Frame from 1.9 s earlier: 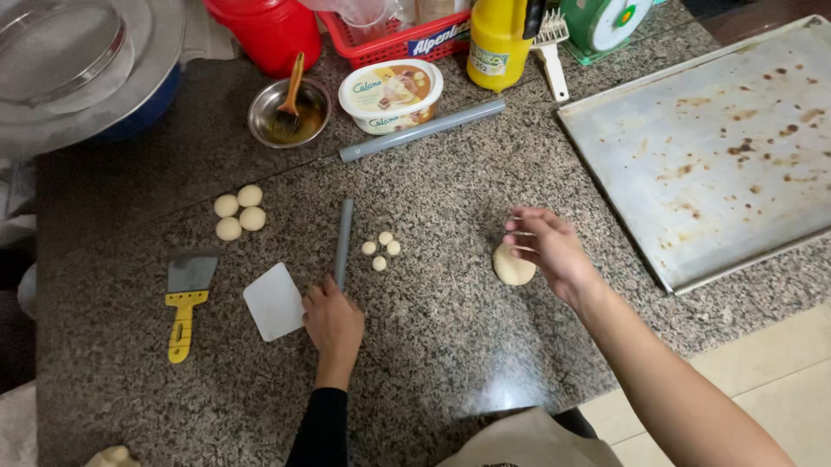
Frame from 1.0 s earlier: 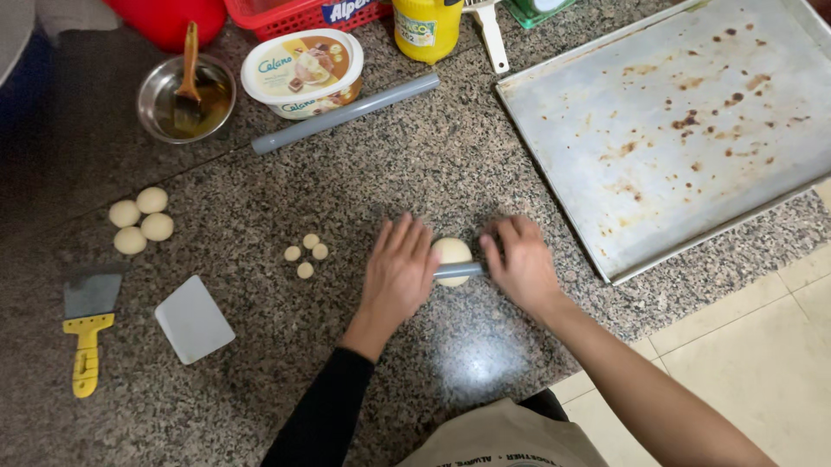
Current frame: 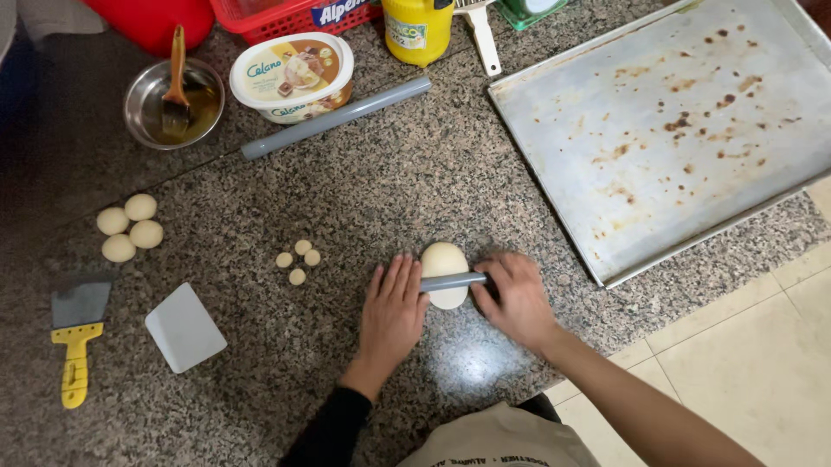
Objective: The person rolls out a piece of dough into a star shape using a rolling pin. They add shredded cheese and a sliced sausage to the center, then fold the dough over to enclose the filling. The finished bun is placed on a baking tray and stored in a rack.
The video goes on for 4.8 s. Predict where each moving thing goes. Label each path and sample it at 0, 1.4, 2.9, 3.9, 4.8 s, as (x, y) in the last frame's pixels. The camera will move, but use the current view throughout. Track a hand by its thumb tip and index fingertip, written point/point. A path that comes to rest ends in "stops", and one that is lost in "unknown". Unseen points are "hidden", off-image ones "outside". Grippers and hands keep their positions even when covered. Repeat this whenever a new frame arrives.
thin grey rolling pin: (451, 280) (444, 248) (427, 216) (439, 303) (418, 289)
piece of dough: (444, 275) (442, 272) (432, 260) (435, 280) (430, 314)
left hand: (421, 294)/(414, 267) (420, 255)/(409, 228) (404, 184)/(393, 150) (409, 268)/(398, 235) (400, 337)/(388, 301)
right hand: (479, 285)/(483, 271) (468, 244)/(468, 215) (444, 184)/(454, 145) (467, 261)/(477, 231) (446, 270)/(421, 261)

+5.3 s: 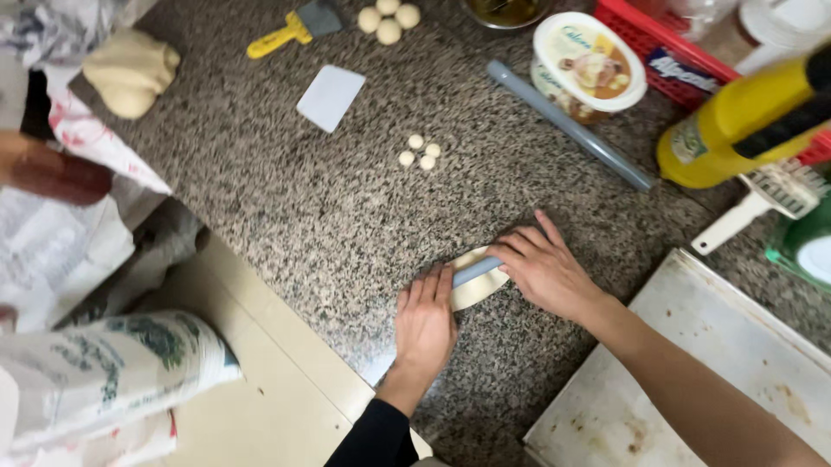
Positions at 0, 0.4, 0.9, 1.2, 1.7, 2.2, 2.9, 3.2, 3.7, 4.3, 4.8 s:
thin grey rolling pin: (476, 270) (462, 257) (443, 235) (443, 237) (445, 236) (436, 226) (479, 289) (481, 289) (510, 328) (487, 306) (504, 335)
piece of dough: (475, 278) (469, 276) (468, 272) (463, 272) (466, 268) (466, 263) (467, 271) (469, 270) (475, 283) stops
left hand: (448, 311)/(443, 266) (441, 262)/(420, 231) (415, 210)/(393, 177) (417, 268)/(417, 239) (421, 231)/(399, 199) (418, 249)/(413, 214) (456, 275)/(444, 237) (452, 277)/(438, 238) (490, 357)/(480, 312) (463, 302)/(452, 265) (485, 359)/(469, 315)
right hand: (504, 270)/(494, 252) (472, 236)/(466, 207) (431, 181)/(438, 139) (464, 227)/(459, 203) (449, 203)/(452, 163) (447, 197)/(448, 159) (484, 238)/(489, 216) (481, 239)/(482, 204) (526, 307)/(526, 264) (509, 259)/(504, 240) (522, 306)/(519, 266)

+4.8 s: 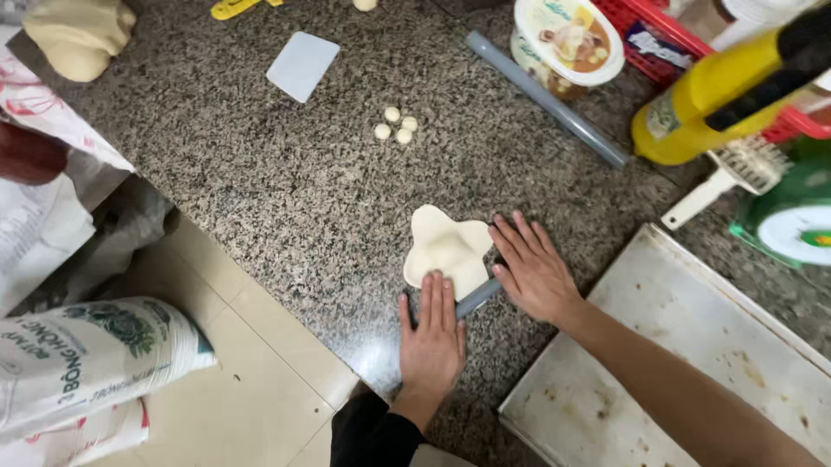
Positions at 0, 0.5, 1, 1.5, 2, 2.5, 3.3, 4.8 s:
thin grey rolling pin: (478, 297) (507, 282) (501, 236) (502, 209) (527, 192) (458, 251) (421, 275) (428, 148)
piece of dough: (447, 252) (461, 258) (461, 256) (468, 239) (477, 229) (472, 238) (463, 246) (451, 264)
left hand: (460, 320)/(445, 279) (437, 284)/(479, 257) (447, 212)/(488, 205) (492, 202)/(514, 174) (488, 194)/(522, 189) (427, 237)/(459, 244) (400, 268)/(432, 257) (530, 236)/(552, 197)
right hand: (496, 269)/(493, 231) (523, 296)/(526, 272) (509, 277)/(526, 261) (519, 240)/(555, 227) (554, 232)/(594, 220) (470, 293)/(487, 274) (445, 302)/(489, 291) (501, 330)/(533, 320)

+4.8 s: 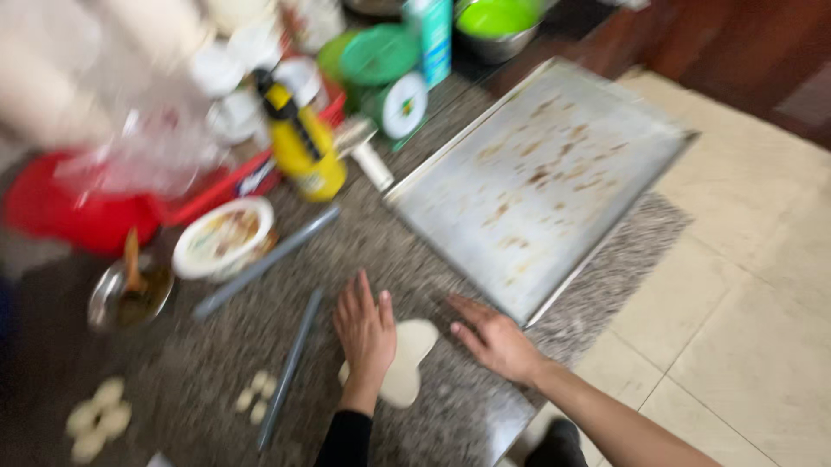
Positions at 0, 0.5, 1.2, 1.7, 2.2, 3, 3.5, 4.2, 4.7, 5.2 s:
left hand: (386, 293)/(359, 271) (723, 195)/(705, 177) outside unknown
right hand: (455, 329)/(451, 302) outside outside unknown

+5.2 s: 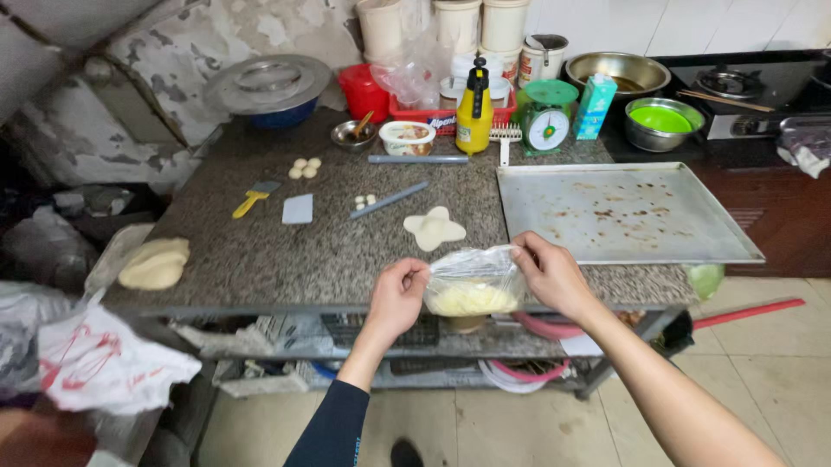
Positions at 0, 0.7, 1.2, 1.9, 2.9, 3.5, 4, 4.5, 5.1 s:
clear plastic bag of shredded cheese: (473, 285) (476, 180) (468, 159) (471, 159) (475, 160) (475, 158) (478, 167) (477, 165) (479, 172)
left hand: (426, 273)/(426, 272) (455, 160)/(454, 159) (443, 134)/(449, 132) (461, 161)/(464, 158) (471, 148)/(470, 147) (475, 152)/(478, 152) (473, 157)/(475, 155) (469, 146)/(470, 147) (452, 190)/(455, 187)
right hand: (514, 251)/(515, 249) (500, 149)/(498, 148) (508, 150)/(504, 143) (468, 151)/(470, 150) (489, 158)/(487, 147) (487, 152)/(486, 144) (489, 154)/(488, 142) (491, 155)/(491, 149) (476, 201)/(472, 195)

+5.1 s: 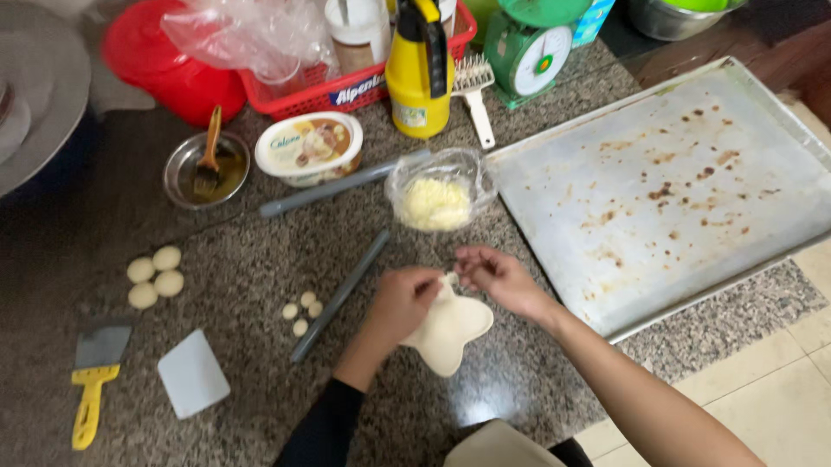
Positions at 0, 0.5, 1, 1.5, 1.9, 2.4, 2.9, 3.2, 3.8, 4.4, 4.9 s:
pinch of shredded cheese: (448, 279) (446, 324) (446, 325) (452, 324) (445, 324) stops
left hand: (439, 285)/(440, 272) (442, 332)/(445, 321) (435, 329)/(436, 323) (445, 341)/(441, 342) (439, 333)/(435, 323) (420, 301)/(422, 295) (438, 194)/(442, 195) (440, 183)/(438, 183) (437, 296)/(437, 292) (458, 327)/(455, 314) (424, 375)/(421, 368)
right hand: (472, 270)/(459, 255) (451, 329)/(451, 317) (461, 328)/(462, 322) (461, 331)/(457, 320) (453, 333)/(457, 319) (479, 296)/(472, 292) (485, 220)/(477, 217) (488, 220)/(480, 218) (475, 294)/(470, 286) (470, 324)/(476, 316) (468, 357)/(471, 348)

